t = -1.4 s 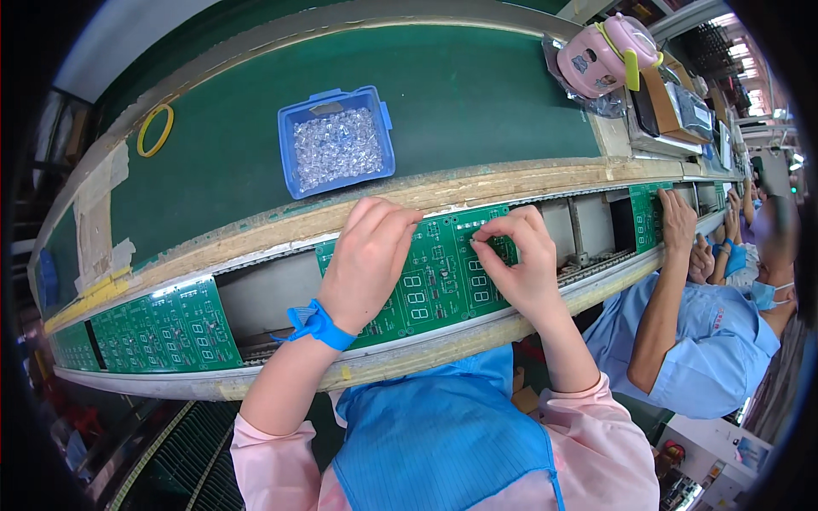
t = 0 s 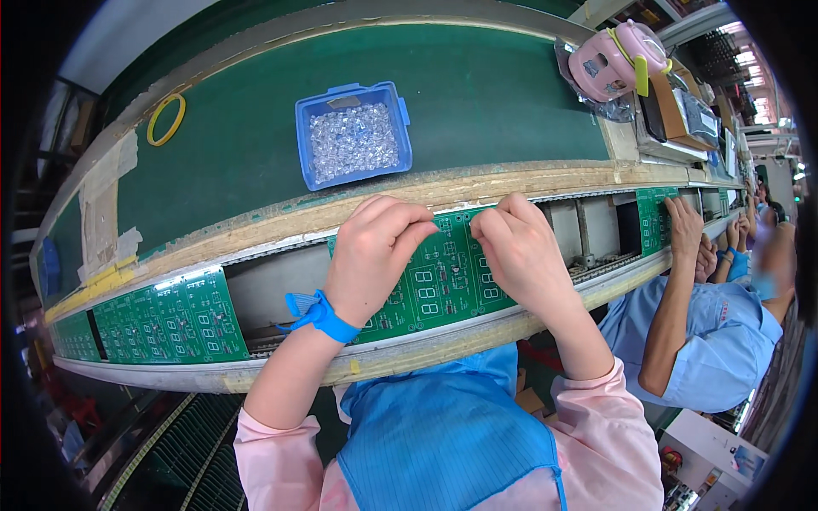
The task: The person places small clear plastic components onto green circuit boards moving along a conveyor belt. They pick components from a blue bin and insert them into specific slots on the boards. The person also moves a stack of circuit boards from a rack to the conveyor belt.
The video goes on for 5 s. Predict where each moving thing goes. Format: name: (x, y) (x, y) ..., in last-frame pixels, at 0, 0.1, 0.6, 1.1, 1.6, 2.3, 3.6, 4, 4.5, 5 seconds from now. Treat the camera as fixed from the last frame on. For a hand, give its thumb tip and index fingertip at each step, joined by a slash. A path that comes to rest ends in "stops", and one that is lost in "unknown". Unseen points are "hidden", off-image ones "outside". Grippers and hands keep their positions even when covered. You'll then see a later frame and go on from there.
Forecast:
small clear LED: hidden hidden hidden (422, 218) (416, 227) (422, 233) (458, 284) (462, 287) (462, 279) (448, 283)
left hand: (428, 229)/(425, 217) (427, 227)/(424, 217) (421, 222)/(427, 209) (412, 226)/(416, 213) (404, 232)/(410, 218) (413, 239)/(410, 224) (442, 292)/(430, 278) (446, 296)/(439, 278) (446, 292)/(438, 273) (434, 294)/(438, 281)
right hand: (487, 240)/(485, 232) (487, 240)/(485, 232) (491, 242)/(492, 236) (378, 125)/(381, 118) (364, 138)/(363, 136) (360, 127)/(361, 118) (467, 293)/(457, 278) (468, 292)/(457, 278) (470, 286)/(460, 273) (457, 295)/(453, 281)

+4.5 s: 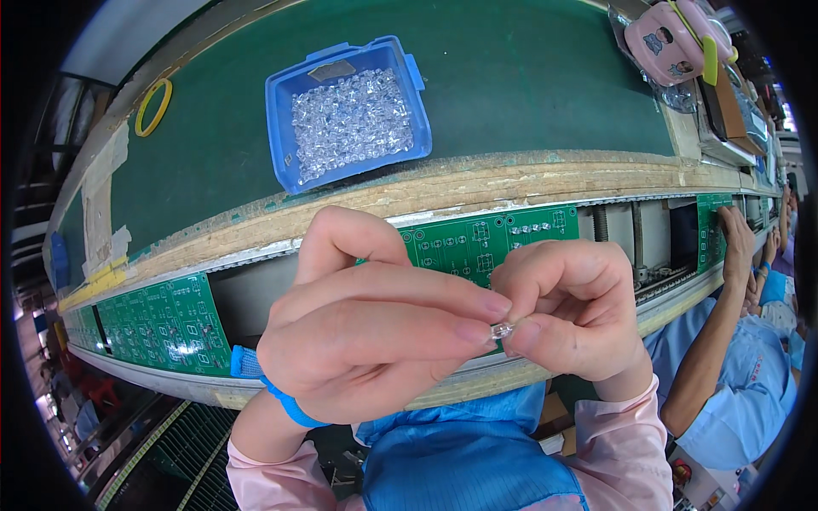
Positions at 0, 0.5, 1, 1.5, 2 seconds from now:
small clear LED: (502, 331) (480, 333) (478, 329) (487, 326) hidden
left hand: (477, 340)/(466, 333) (459, 341)/(464, 347) (466, 338)/(470, 334) (467, 332)/(469, 326) (463, 318)/(473, 309)
right hand: (513, 339)/(500, 319) (492, 347)/(489, 327) (493, 327)/(487, 310) (496, 334)/(502, 323) (590, 197)/(581, 188)

